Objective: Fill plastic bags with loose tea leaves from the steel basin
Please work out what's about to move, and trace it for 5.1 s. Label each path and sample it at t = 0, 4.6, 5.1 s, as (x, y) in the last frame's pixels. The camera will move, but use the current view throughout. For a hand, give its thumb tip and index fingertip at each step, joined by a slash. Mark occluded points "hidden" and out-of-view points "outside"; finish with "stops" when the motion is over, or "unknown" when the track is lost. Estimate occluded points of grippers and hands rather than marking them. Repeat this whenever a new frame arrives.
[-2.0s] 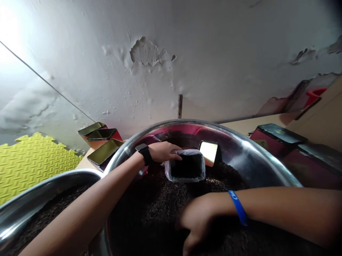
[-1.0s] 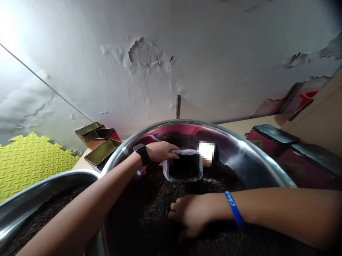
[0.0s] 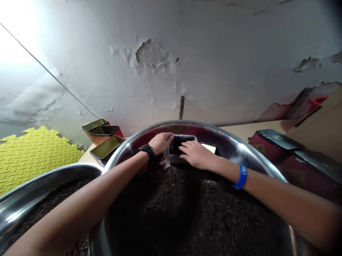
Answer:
smaller round steel basin: (48, 212) outside outside

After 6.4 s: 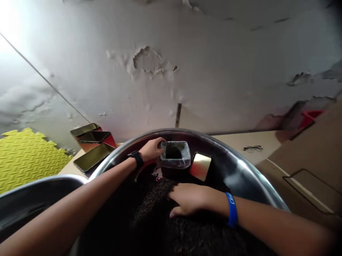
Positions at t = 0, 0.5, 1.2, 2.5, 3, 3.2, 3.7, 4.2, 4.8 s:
tea tin lined with a plastic bag: (175, 157) (179, 160) (180, 172) (179, 176) (176, 174) (177, 170) (178, 175) (176, 171) (178, 176)
left hand: (163, 149)/(167, 143) (168, 156)/(175, 150) (170, 160)/(181, 156) (171, 164)/(182, 159) stops
right hand: (171, 219)/(173, 206) (168, 180)/(169, 177) (165, 238)/(165, 216) (169, 245)/(172, 226) (173, 175)/(175, 172) (166, 188)/(166, 187) (173, 255)/(175, 224) (167, 182)/(170, 181) (169, 251)/(169, 223)

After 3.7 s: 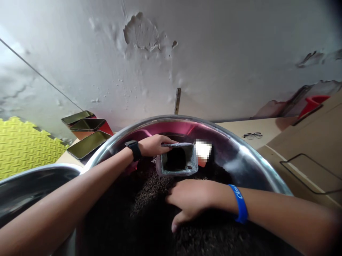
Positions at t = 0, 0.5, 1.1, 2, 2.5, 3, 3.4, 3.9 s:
right hand: (173, 235)/(175, 206) (166, 168)/(170, 167) (170, 231)/(169, 206) (169, 168)/(170, 162) (181, 235)/(173, 208) (164, 193)/(169, 193) (169, 172)/(172, 171) (164, 192)/(163, 190)

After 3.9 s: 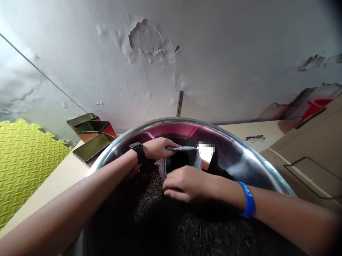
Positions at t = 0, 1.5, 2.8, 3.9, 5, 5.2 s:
right hand: (169, 195)/(168, 193) (170, 228)/(166, 214) (165, 204)/(163, 195) (168, 243)/(161, 222) (175, 174)/(177, 169) (174, 175)/(175, 170)

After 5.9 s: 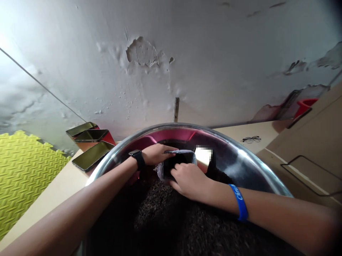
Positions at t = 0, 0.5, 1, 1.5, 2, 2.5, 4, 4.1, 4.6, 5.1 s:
right hand: (170, 181)/(175, 177) (169, 184)/(174, 178) (170, 188)/(170, 178) (169, 188)/(169, 179) (170, 192)/(169, 179) (170, 192)/(169, 179) (172, 194)/(169, 181) stops

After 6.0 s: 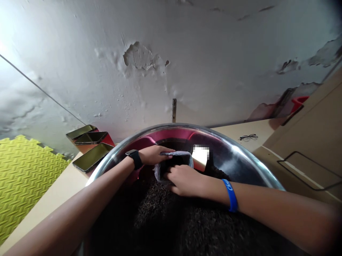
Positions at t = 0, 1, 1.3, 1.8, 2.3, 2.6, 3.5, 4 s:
right hand: (169, 188)/(169, 181) (181, 255)/(177, 230) (165, 227)/(168, 211) (164, 185)/(165, 179) (182, 253)/(173, 221) (183, 253)/(177, 233) (177, 234)/(173, 214) outside/(183, 229)

